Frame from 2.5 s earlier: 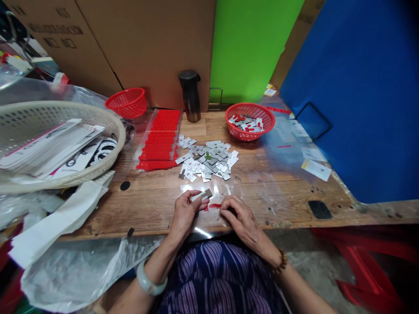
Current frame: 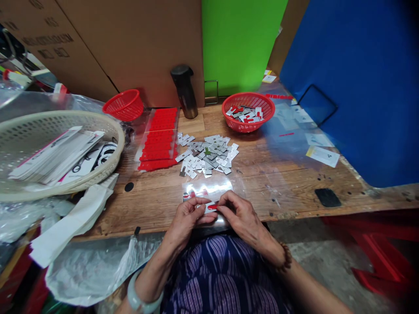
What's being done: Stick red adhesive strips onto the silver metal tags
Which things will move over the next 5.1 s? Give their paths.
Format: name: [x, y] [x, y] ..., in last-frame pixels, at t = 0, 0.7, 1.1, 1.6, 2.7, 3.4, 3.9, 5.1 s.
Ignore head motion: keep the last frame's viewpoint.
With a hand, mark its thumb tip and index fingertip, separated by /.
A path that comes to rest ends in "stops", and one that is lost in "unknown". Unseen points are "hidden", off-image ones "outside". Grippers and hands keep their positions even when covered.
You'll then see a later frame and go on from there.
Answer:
right hand: [222, 207]/[221, 210] [222, 206]/[220, 210] [223, 205]/[221, 208] [222, 205]/[220, 208] [220, 203]/[217, 207] [221, 203]/[216, 205] [220, 204]/[216, 205] [208, 202]/[210, 206]

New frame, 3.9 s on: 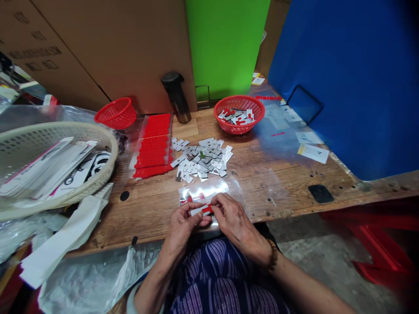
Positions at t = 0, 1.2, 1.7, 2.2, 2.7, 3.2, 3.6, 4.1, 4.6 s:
silver metal tag: [201, 210] [198, 211] [204, 202] [220, 158] hidden hidden hidden hidden hidden
silver metal tag: hidden hidden hidden hidden [188, 179] [195, 200] [194, 212] [183, 191] [187, 190]
red adhesive strip: [207, 210] [203, 211] [209, 201] hidden hidden hidden hidden hidden hidden
clear plastic backing sheet: [209, 203] [209, 203] [209, 203] [209, 203] [209, 203] [209, 203] [209, 203] [207, 210] [206, 211]
left hand: [209, 211]/[203, 205] [205, 212]/[202, 206] [190, 194]/[194, 195] [181, 177]/[179, 176] [185, 180]/[182, 183] [192, 193]/[192, 197] [191, 208]/[187, 211] [185, 191]/[180, 191] [189, 188]/[186, 189]
right hand: [217, 208]/[212, 209] [203, 207]/[207, 210] [209, 195]/[216, 200] [219, 149]/[224, 140] [198, 190]/[199, 188] [196, 199]/[200, 204] [210, 199]/[211, 203] [203, 196]/[200, 198] [202, 194]/[199, 198]

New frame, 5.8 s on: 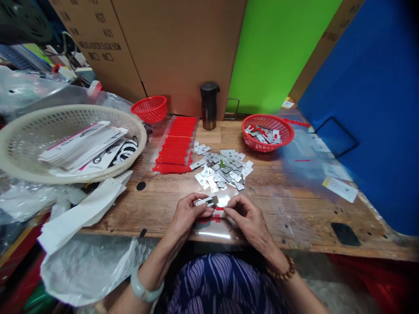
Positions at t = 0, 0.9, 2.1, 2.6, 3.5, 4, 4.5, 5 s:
silver metal tag: [208, 201] [212, 215] [213, 215] [212, 216] [212, 212] [212, 213] [211, 214] [210, 216]
red adhesive strip: [219, 208] [218, 216] [218, 216] [218, 216] [218, 214] [218, 214] stops
left hand: [210, 204]/[206, 198] [219, 222]/[215, 211] [220, 220]/[216, 210] [222, 219]/[215, 211] [221, 213]/[214, 207] [220, 215]/[213, 209] [220, 216]/[213, 210] [217, 219]/[211, 211]
right hand: [225, 208]/[229, 210] [226, 215]/[228, 217] [227, 214]/[227, 218] [226, 214]/[225, 217] [227, 215]/[226, 218] [228, 213]/[225, 214] stops

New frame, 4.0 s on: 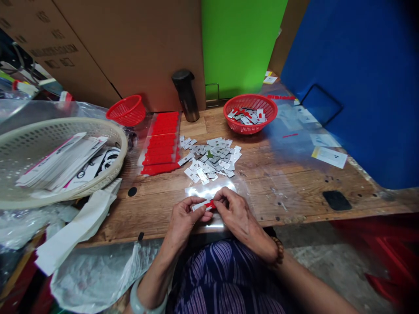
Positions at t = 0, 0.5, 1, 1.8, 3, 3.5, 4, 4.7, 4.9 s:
silver metal tag: [202, 205] [202, 206] [201, 208] [199, 207] [202, 209] [201, 217] [200, 217] hidden hidden
red adhesive strip: [209, 205] [209, 206] [208, 208] [207, 206] [210, 208] [208, 216] [205, 217] hidden hidden
left hand: [210, 206]/[205, 201] [210, 207]/[204, 202] [208, 210]/[203, 204] [206, 208]/[201, 202] [207, 209]/[204, 204] [205, 217]/[204, 216] [203, 213]/[204, 212] [211, 209]/[214, 201] [210, 209]/[214, 201]
right hand: [218, 202]/[215, 204] [218, 203]/[215, 206] [216, 204]/[213, 206] [214, 198]/[216, 186] [206, 216]/[206, 205] [209, 222]/[206, 217] [208, 216]/[210, 215] [200, 151]/[198, 151] [187, 152]/[182, 147]

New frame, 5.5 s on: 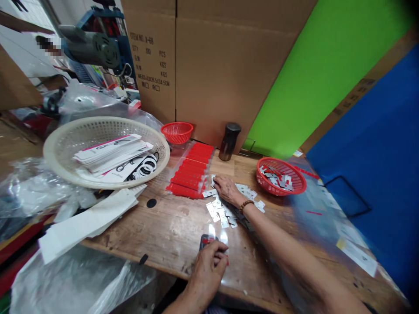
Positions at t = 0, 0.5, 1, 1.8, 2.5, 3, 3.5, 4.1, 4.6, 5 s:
silver metal tag: hidden hidden hidden hidden [225, 242] [231, 252] [223, 248] [227, 242] stops
clear plastic backing sheet: [223, 255] [223, 255] [238, 265] [261, 280] [261, 280] [261, 280] [261, 280] [253, 268] [251, 266] [255, 266]
left hand: [226, 259]/[229, 252] [227, 260]/[231, 252] [244, 269]/[249, 257] [208, 242]/[204, 238] [227, 246]/[220, 244] [232, 255]/[227, 256] [222, 250]/[220, 246] [232, 245]/[225, 242] stops
right hand: [215, 185]/[212, 182] [220, 195]/[219, 196] [216, 196]/[211, 198] [210, 197]/[205, 197] [230, 238]/[231, 233] [237, 255]/[231, 240] [238, 259]/[238, 236] [241, 261]/[237, 260] [244, 265]/[238, 259] [246, 261]/[243, 264]

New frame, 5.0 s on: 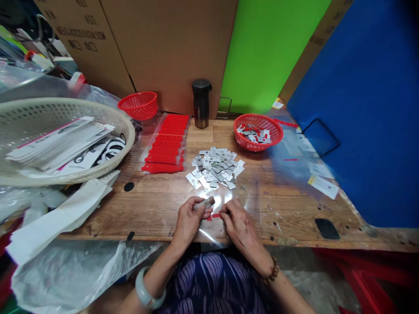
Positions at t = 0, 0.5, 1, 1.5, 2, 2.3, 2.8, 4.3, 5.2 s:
silver metal tag: [206, 203] [206, 203] [206, 206] [207, 214] stops
clear plastic backing sheet: [228, 216] [232, 212] [235, 206] stops
left hand: [210, 204]/[206, 201] [210, 204]/[205, 201] [207, 206]/[207, 203] [207, 215]/[210, 207] [209, 215]/[211, 207] [209, 215]/[212, 208] [211, 214]/[211, 208] [214, 214]/[208, 206] [210, 215]/[207, 206]
right hand: [227, 213]/[224, 217] [226, 221]/[226, 227] [226, 216]/[231, 216] [220, 213]/[222, 215] [220, 212]/[221, 214] [220, 212]/[221, 215] [218, 211]/[220, 215] stops

